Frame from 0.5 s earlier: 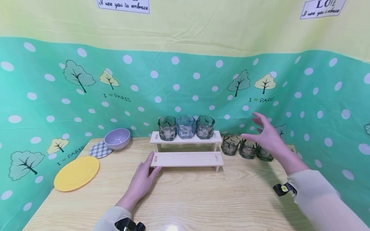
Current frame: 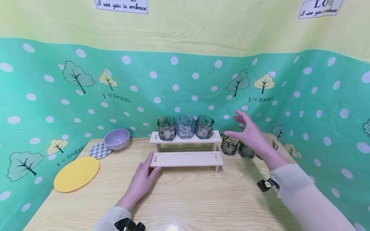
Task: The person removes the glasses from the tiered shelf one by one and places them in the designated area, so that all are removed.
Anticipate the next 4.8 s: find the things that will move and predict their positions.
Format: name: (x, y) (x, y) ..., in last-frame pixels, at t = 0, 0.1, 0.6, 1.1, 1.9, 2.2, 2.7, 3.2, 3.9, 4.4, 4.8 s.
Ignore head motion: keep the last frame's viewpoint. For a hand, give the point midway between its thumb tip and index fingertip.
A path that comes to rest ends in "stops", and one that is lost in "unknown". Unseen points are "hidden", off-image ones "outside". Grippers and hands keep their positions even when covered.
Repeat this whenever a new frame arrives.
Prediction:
dark green glass tumbler: (204, 127) (204, 127) (204, 127) (204, 127) (204, 127) (204, 127) (204, 127) (205, 126) (205, 127) (211, 128) (220, 130)
right hand: (229, 120) (226, 120) (214, 122) (207, 122) (203, 123) (203, 123) (202, 123) (202, 123) (202, 124) (208, 124) (218, 126)

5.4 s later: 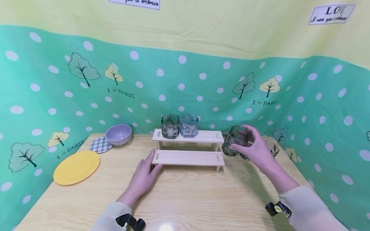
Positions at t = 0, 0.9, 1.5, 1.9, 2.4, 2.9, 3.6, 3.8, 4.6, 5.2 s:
dark green glass tumbler: (238, 139) (244, 151) (241, 158) (239, 159) (238, 159) (237, 158) (237, 159) (236, 159) (238, 161) (238, 161)
right hand: (236, 135) (241, 148) (238, 156) (236, 157) (235, 158) (234, 158) (234, 157) (235, 156) (224, 137) (203, 128)

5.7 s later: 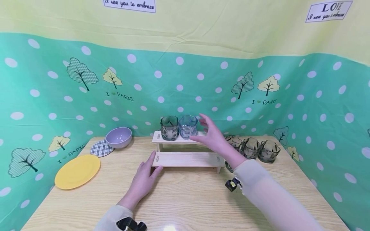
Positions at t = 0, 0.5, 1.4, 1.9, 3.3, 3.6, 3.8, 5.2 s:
blue glass tumbler: (188, 127) (189, 127) (188, 127) (188, 127) (192, 128) (195, 128) (198, 129) (241, 137)
right hand: (193, 125) (189, 123) (186, 123) (186, 123) (189, 124) (191, 126) (195, 127) (239, 135)

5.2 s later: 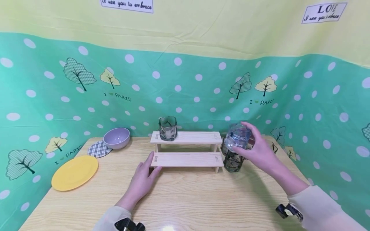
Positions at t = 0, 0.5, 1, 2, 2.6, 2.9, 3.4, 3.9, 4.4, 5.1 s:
blue glass tumbler: (239, 137) (255, 143) (262, 151) (255, 162) (254, 162) stops
right hand: (236, 135) (253, 140) (261, 149) (254, 161) (253, 161) (252, 161) (252, 160) (255, 148) (239, 139) (208, 130)

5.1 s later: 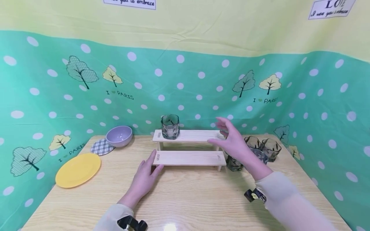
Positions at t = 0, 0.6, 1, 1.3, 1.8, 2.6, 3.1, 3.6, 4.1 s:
right hand: (211, 129) (190, 124) (182, 123) (176, 123) (171, 124) (168, 125) (168, 125) (169, 125) (172, 126)

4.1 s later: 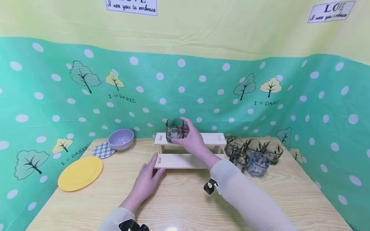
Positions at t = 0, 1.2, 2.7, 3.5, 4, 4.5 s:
dark green glass tumbler: (176, 130) (202, 134) (265, 144) (285, 156) (286, 164) (283, 169)
right hand: (173, 129) (200, 132) (265, 142) (286, 153) (290, 162) (285, 168)

